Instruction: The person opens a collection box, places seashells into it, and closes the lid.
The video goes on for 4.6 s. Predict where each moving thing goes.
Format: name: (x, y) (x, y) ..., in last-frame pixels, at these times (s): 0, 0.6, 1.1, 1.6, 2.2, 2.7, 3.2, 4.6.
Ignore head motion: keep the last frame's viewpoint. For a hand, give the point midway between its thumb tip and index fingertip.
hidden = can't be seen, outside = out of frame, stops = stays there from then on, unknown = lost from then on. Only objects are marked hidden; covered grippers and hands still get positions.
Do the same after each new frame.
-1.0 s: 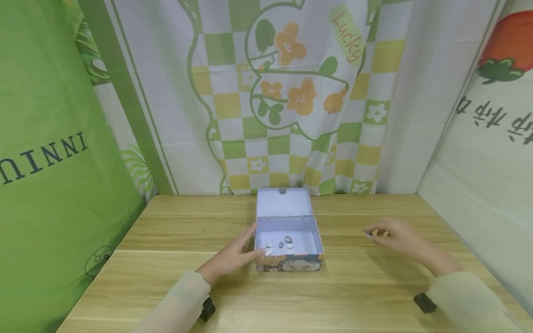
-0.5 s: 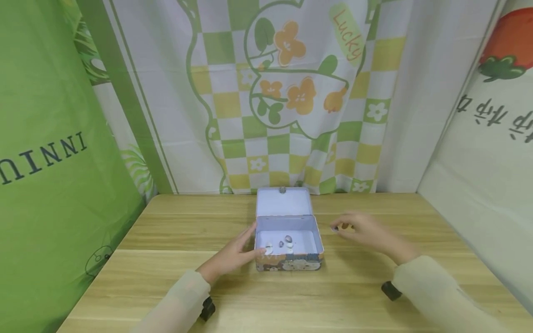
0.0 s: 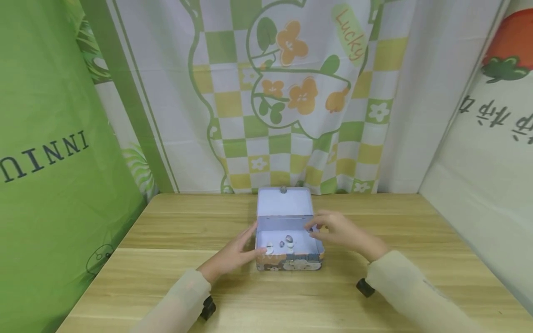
small gray seashell: (310, 230) (302, 234) (306, 243) (310, 252) stops
right hand: (313, 231) (306, 234) (307, 234) (315, 219) (321, 208) stops

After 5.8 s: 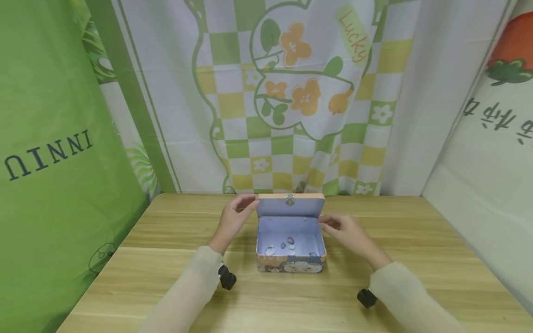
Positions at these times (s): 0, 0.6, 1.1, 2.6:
left hand: (263, 199) (263, 205) (264, 211) (271, 247)
right hand: (323, 222) (300, 219) (296, 225) (297, 268)

